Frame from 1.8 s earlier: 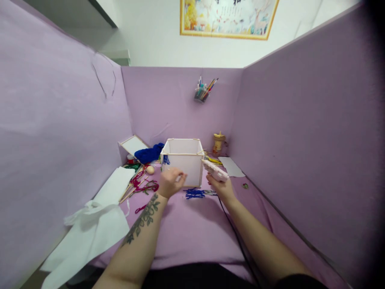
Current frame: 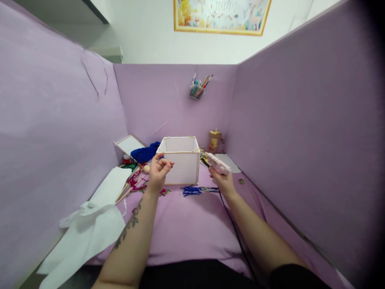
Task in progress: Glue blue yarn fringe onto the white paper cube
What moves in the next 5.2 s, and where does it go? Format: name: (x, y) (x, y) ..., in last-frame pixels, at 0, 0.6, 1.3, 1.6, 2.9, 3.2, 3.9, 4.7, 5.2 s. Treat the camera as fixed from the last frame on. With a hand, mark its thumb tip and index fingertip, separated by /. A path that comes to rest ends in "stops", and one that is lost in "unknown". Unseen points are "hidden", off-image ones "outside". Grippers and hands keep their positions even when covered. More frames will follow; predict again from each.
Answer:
pale pink hot glue gun: (218, 165) (217, 165) (217, 165) (220, 166) (204, 173) (203, 174) (206, 173) (202, 175) (204, 173)
left hand: (170, 163)/(163, 155) (190, 198)/(199, 184) (191, 186)/(190, 189) (193, 183)/(193, 186) (195, 182)/(194, 180) (196, 181)/(193, 178) (200, 182)/(197, 186) (195, 183)/(197, 187) (195, 182)/(197, 183)
right hand: (209, 167)/(211, 167) (209, 168)/(211, 169) (208, 169)/(209, 168) (210, 168)/(210, 169) (198, 182)/(196, 171) (199, 182)/(198, 176) (198, 180)/(199, 175) (199, 181)/(196, 175) (201, 179)/(198, 174)

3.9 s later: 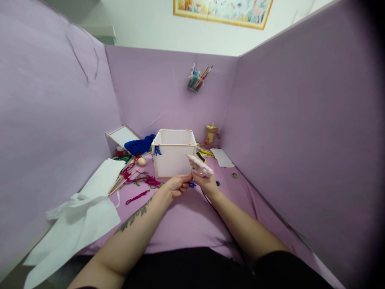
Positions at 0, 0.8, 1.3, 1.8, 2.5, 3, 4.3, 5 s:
pale pink hot glue gun: (202, 166) (197, 168) (200, 166) (199, 167) (195, 170) (195, 170) (195, 170) (210, 160)
short blue yarn strand: (192, 180) (191, 175) (192, 174) (179, 163) (178, 163) (178, 163) (178, 162) (175, 160)
left hand: (195, 175)/(191, 179) (190, 176)/(192, 180) (190, 175)/(192, 176) (178, 166)/(180, 167) (176, 165)/(178, 167) (176, 165)/(178, 167) (176, 163)/(178, 166) (174, 160)/(175, 164)
right hand: (193, 173)/(194, 168) (194, 174)/(191, 168) (196, 172)/(193, 167) (193, 172)/(193, 168) (191, 175)/(194, 174) (191, 175)/(193, 173) (191, 176)/(193, 173) (201, 165)/(202, 164)

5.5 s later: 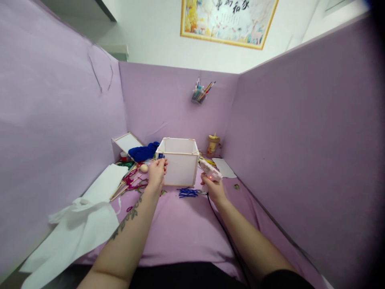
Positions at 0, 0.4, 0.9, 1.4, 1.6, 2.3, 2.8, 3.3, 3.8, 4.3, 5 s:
left hand: (166, 158)/(167, 161) (166, 157)/(166, 160) (166, 156)/(165, 157) (165, 156)/(166, 158) (167, 155)/(166, 158) (187, 171)/(187, 178) (185, 189)/(187, 192) (183, 191)/(187, 193) (190, 192)/(188, 192) (186, 184)/(187, 185) (188, 184)/(189, 183)

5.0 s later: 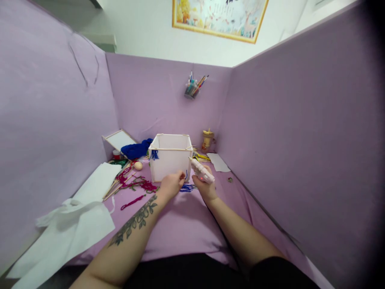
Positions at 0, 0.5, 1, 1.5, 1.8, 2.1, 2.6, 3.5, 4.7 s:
pale pink hot glue gun: (203, 171) (196, 169) (196, 169) (200, 167) (200, 167) (198, 168) (199, 167) (191, 174) (190, 174)
short blue yarn strand: (186, 174) (185, 178) (186, 181) (189, 183) (189, 182) (187, 182) (184, 176) (175, 168) (175, 170)
left hand: (183, 180)/(184, 179) (185, 179)/(184, 176) (187, 181)/(184, 177) (193, 179)/(189, 183) (191, 180)/(187, 183) (189, 181)/(184, 183) (184, 177)/(183, 180) (174, 170)/(175, 173) (175, 168)/(175, 173)
right hand: (195, 175)/(196, 168) (188, 178)/(192, 170) (189, 179)/(190, 173) (189, 177)/(192, 172) (189, 177)/(192, 171) (188, 178)/(190, 171) (189, 176)/(190, 171) (185, 180)/(183, 171) (186, 180)/(185, 174)

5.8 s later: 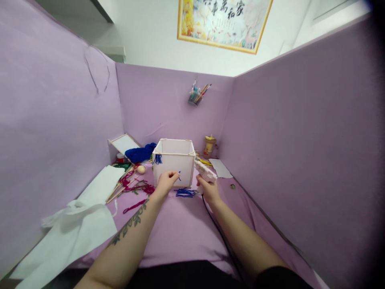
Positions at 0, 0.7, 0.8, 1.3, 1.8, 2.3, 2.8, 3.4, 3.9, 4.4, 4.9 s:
short blue yarn strand: (179, 176) (161, 157) (161, 157) (161, 157) (162, 157) (163, 159) (165, 159) stops
left hand: (180, 174)/(180, 177) (160, 160)/(162, 160) (160, 160)/(162, 160) (159, 158)/(161, 159) (160, 158)/(161, 159) (160, 157)/(159, 158) (160, 158)/(161, 157) (151, 157)/(150, 164) (187, 184)/(190, 186) (182, 194)/(185, 196) (185, 188)/(184, 191)

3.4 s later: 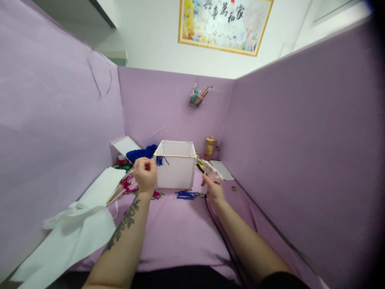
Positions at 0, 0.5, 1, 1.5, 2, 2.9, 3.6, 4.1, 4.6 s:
pale pink hot glue gun: (212, 171) (212, 172) (212, 172) (212, 172) (202, 176) (202, 176) (213, 171) (208, 174) (200, 178)
short blue yarn strand: hidden hidden hidden hidden (189, 185) (193, 186) (198, 181) (194, 184) (190, 189)
left hand: (152, 159)/(151, 166) (187, 186)/(190, 188) (183, 196)/(186, 198) (186, 190)/(185, 193) (188, 186)/(185, 183) (195, 188)/(193, 189) (189, 200)/(187, 202) (183, 190)/(183, 189) (194, 185)/(191, 188)
right hand: (203, 174)/(204, 176) (202, 175)/(204, 177) (202, 174)/(204, 176) (203, 175)/(203, 176) (192, 184)/(194, 180) (193, 184)/(194, 181) (203, 177)/(205, 173) (198, 180)/(198, 177) (193, 185)/(192, 179)

